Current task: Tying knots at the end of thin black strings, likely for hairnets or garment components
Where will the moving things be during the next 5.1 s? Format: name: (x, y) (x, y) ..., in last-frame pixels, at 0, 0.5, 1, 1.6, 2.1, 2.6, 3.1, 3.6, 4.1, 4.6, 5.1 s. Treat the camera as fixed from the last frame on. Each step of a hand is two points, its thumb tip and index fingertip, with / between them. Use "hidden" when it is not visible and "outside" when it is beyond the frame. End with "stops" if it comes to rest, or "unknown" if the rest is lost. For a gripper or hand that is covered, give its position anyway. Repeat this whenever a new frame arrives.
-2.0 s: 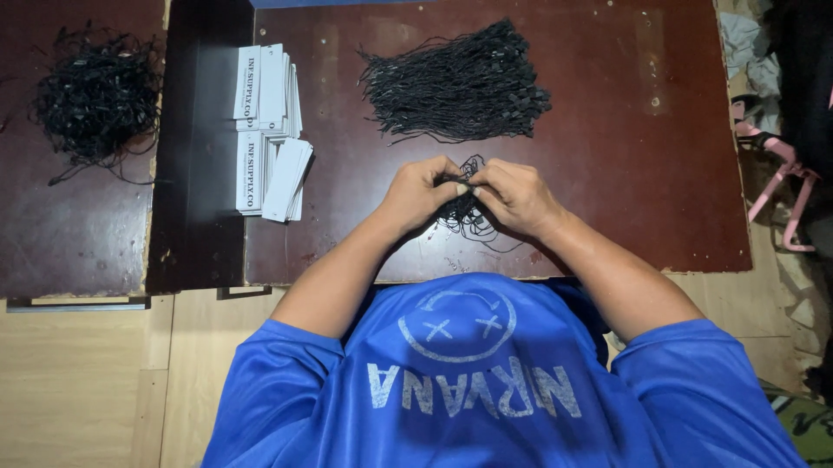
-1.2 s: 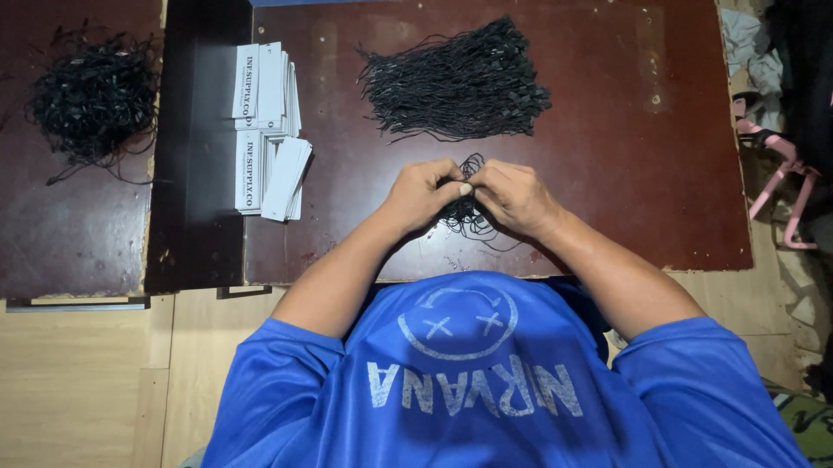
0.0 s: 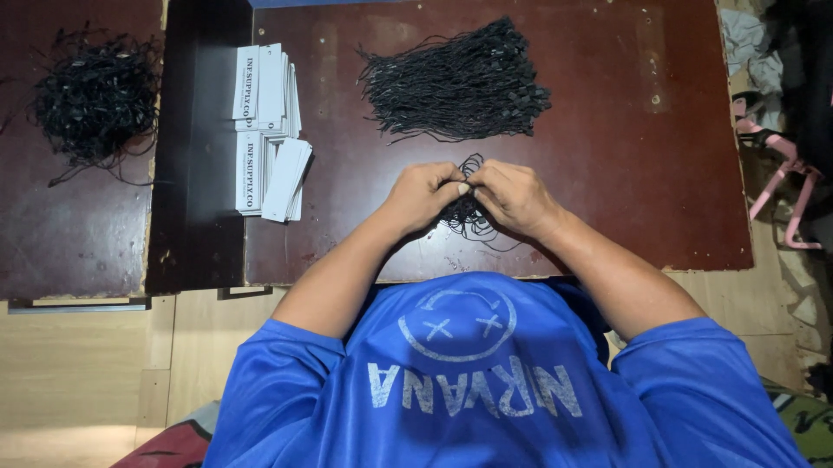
left hand: (466, 188)/(467, 183) (468, 199)/(471, 182) (464, 192)/(465, 184) (462, 187)/(463, 177) (461, 189)/(463, 182) (466, 187)/(465, 185) (469, 189)/(466, 188) (465, 179)/(454, 180) (474, 198)/(466, 174) (479, 204)/(475, 148) (471, 191)/(469, 188)
right hand: (473, 186)/(468, 183) (472, 188)/(466, 185) (477, 184)/(471, 181) (482, 177)/(478, 175) (471, 187)/(472, 186) (470, 189)/(471, 188) (472, 186)/(473, 187) (499, 161)/(491, 158) (499, 157)/(494, 156) (492, 164)/(483, 172) (497, 157)/(493, 155)

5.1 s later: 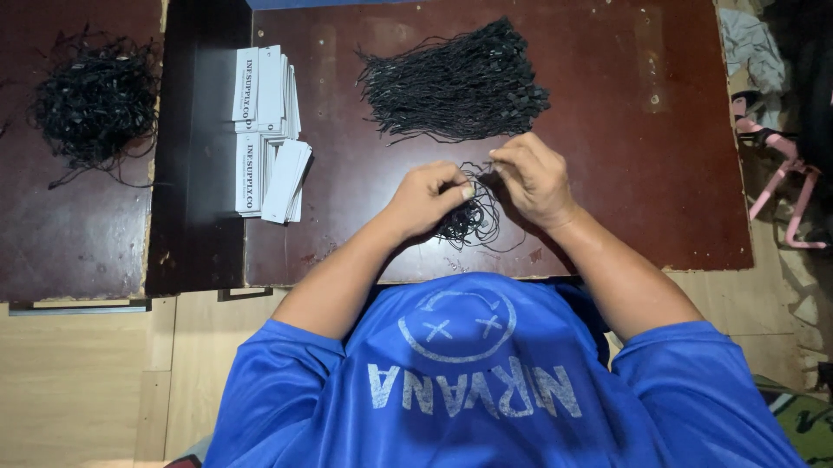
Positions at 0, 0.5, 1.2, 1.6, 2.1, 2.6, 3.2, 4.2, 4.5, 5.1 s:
thin black tag string: hidden hidden hidden hidden hidden (487, 157) (480, 149) (451, 148) (441, 160) (456, 148)
left hand: (471, 191)/(469, 188) (460, 174)/(462, 175) (453, 170)/(458, 164) (453, 176)/(459, 157) (464, 187)/(470, 169) (462, 186)/(463, 184) (441, 160)/(440, 162) (399, 141)/(391, 144) (394, 139)/(387, 143) (398, 147)/(392, 145)
right hand: (497, 157)/(493, 155) (497, 157)/(490, 153) (497, 157)/(503, 156) (494, 159)/(492, 152) (486, 165)/(491, 169) (511, 146)/(509, 149) (531, 138)/(531, 138) (517, 160)/(504, 156) (490, 166)/(483, 179) (523, 144)/(514, 141)

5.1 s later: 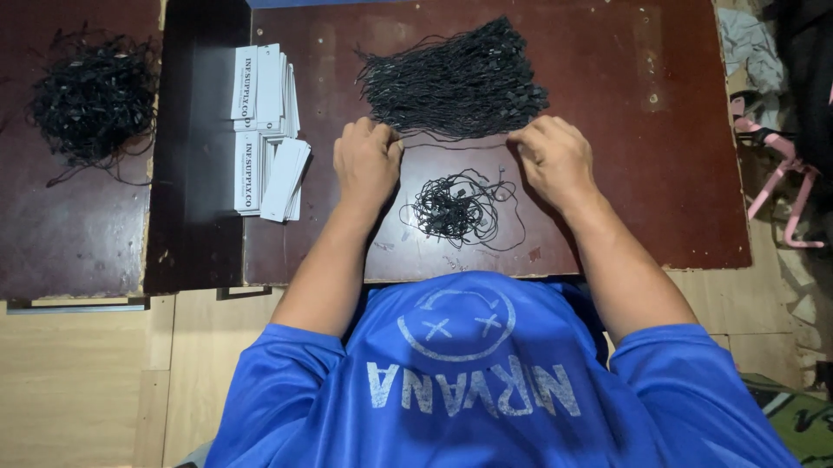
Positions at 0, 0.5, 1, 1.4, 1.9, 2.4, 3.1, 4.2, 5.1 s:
small tangle of black strings: (453, 208) (453, 208) (453, 208) (453, 208) (453, 208) (463, 205) (471, 202) (457, 205) (457, 205)
thin black tag string: hidden hidden hidden hidden hidden hidden (493, 154) (476, 159) (485, 155)
left hand: (397, 146)/(391, 144) (398, 155)/(397, 156) (400, 157)/(399, 157) (398, 150)/(402, 145) (441, 165)/(448, 155) (469, 212)/(461, 180) (473, 194)/(483, 165) (456, 169)/(460, 169) (449, 173)/(449, 169)
right hand: (523, 143)/(513, 140) (534, 138)/(529, 152) (525, 144)/(519, 155) (532, 141)/(519, 140) (512, 146)/(498, 148) (503, 169)/(512, 164) (505, 150)/(506, 155) (502, 151)/(496, 149) (526, 134)/(518, 131)

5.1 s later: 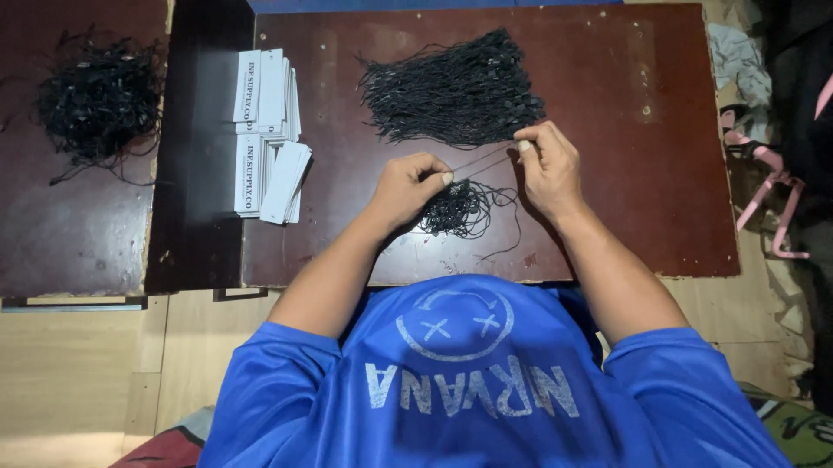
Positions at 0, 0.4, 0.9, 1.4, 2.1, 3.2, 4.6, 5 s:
left hand: (449, 176)/(449, 173) (449, 174)/(450, 171) (448, 172)/(451, 163) (454, 175)/(456, 168) (449, 175)/(456, 164) (449, 174)/(457, 157) (442, 176)/(446, 166) (439, 172)/(444, 164)
right hand: (525, 140)/(517, 137) (523, 142)/(515, 138) (527, 141)/(520, 135) (528, 145)/(521, 139) (529, 142)/(522, 135) (533, 141)/(525, 134) (540, 139)/(534, 134) (541, 138)/(536, 133)

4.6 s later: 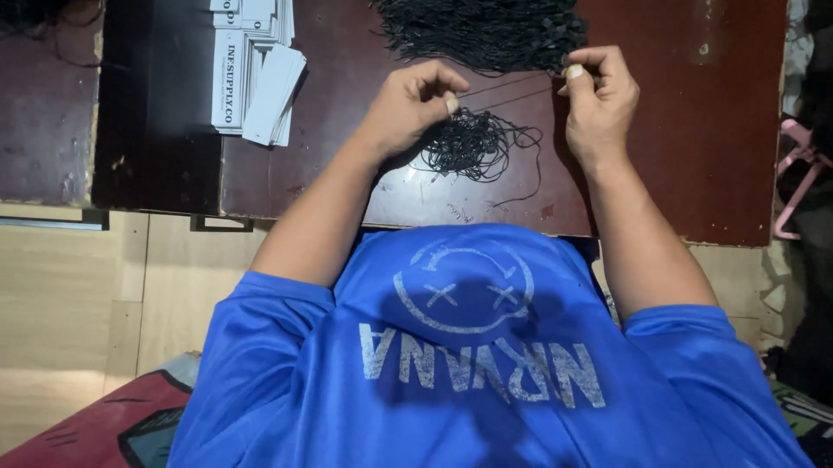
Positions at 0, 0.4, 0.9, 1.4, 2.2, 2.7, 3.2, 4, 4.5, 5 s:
thin black tag string: (508, 87) (510, 86) (508, 83) (511, 86) (512, 78) (488, 77) (483, 75) (473, 69) stops
left hand: (458, 105)/(464, 92) (455, 99)/(462, 89) (451, 107)/(463, 86) (453, 103)/(463, 86) (435, 85)/(444, 68) (408, 60)/(414, 48) (409, 69)/(408, 63) (467, 129)/(459, 120) (467, 135)/(463, 118) (484, 139)/(481, 116)
right hand: (577, 69)/(571, 62) (578, 68)/(573, 61) (573, 68)/(568, 56) (579, 69)/(577, 57) (599, 62)/(597, 50) (574, 68)/(570, 62) (560, 78)/(560, 76) (496, 117)/(491, 105) (503, 106)/(509, 105) (486, 120)/(491, 124)

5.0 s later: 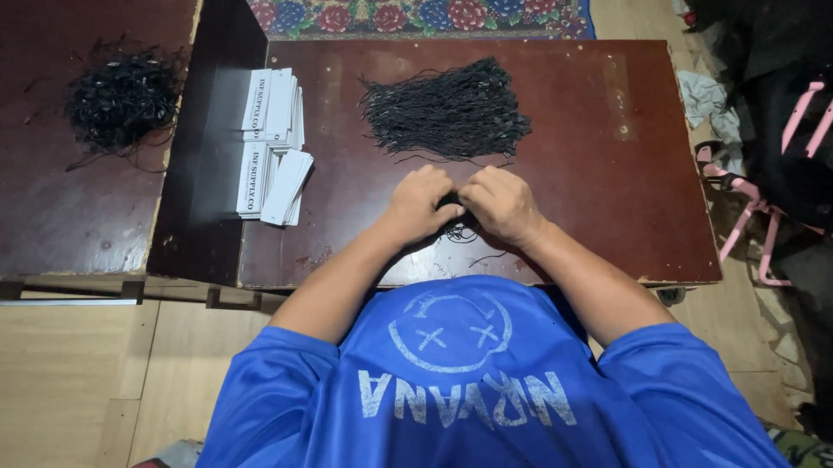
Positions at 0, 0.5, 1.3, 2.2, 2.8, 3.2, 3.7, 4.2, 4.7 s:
thin black tag string: (462, 183) (462, 176) (461, 174) (465, 178) (478, 175) stops
left hand: (462, 210)/(457, 192) (439, 182)/(440, 181) (433, 173)/(434, 180) (436, 178)/(435, 168) (446, 187)/(446, 182) (433, 177)/(440, 167) (428, 177)/(437, 165) (430, 183)/(443, 170) (436, 192)/(438, 181)
right hand: (458, 194)/(463, 197) (486, 175)/(478, 171) (489, 170)/(479, 161) (492, 165)/(489, 167) (513, 155)/(508, 157) stops

